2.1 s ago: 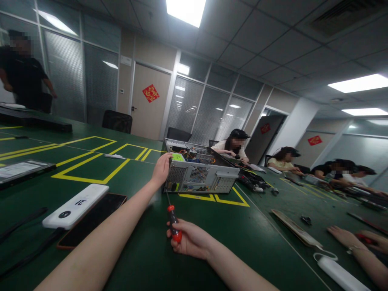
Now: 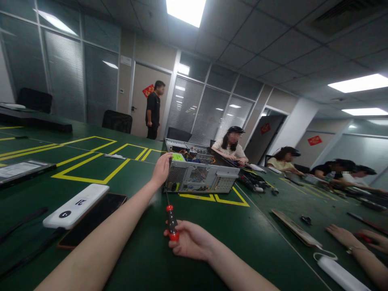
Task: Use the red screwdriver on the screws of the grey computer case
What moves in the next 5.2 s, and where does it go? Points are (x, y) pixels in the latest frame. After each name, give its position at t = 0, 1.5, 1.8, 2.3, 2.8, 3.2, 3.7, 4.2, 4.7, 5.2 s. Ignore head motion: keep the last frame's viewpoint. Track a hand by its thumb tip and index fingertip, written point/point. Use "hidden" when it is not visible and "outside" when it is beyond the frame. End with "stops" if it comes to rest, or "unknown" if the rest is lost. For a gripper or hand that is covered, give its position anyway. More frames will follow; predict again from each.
red and black screwdriver: (172, 219) (176, 218) stops
right hand: (176, 227)/(169, 223) (173, 221)/(172, 221) (177, 218)/(176, 224) (182, 213)/(176, 220) (181, 213)/(172, 220) (180, 214)/(177, 221) (182, 211)/(175, 218) (182, 213)/(175, 219) (179, 215)/(174, 220) (179, 217)/(175, 221)

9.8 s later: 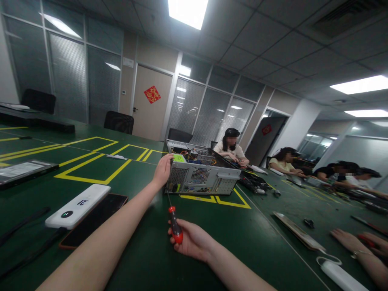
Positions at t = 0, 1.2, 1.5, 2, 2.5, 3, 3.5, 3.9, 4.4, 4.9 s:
right hand: (177, 218)/(170, 223) (176, 220)/(169, 224) (177, 220)/(170, 224) (176, 220)/(169, 224) (176, 219)/(170, 224) (179, 213)/(175, 221) (179, 214)/(179, 219) unknown

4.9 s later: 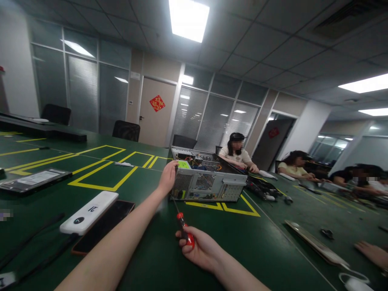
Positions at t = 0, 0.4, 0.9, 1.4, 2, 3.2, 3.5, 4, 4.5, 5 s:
red and black screwdriver: (184, 226) (183, 226) (183, 227) (184, 226) (184, 225) (184, 227) (184, 226) (176, 228) (184, 225) (175, 228)
right hand: (183, 226)/(179, 229) (185, 223)/(178, 228) (186, 224)/(178, 228) (186, 223)/(180, 228) (184, 227)/(182, 229) (186, 223)/(179, 227) (187, 223)/(178, 228) (181, 230)/(177, 226) (185, 221)/(181, 228) (179, 238)/(174, 225)

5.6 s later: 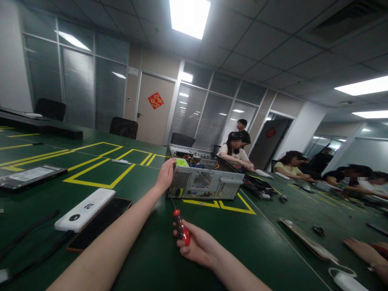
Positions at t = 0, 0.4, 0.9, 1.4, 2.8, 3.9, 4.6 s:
right hand: (181, 221)/(177, 225) (177, 229)/(173, 225) (181, 221)/(178, 222) (177, 230)/(173, 222) (183, 221)/(182, 227) stops

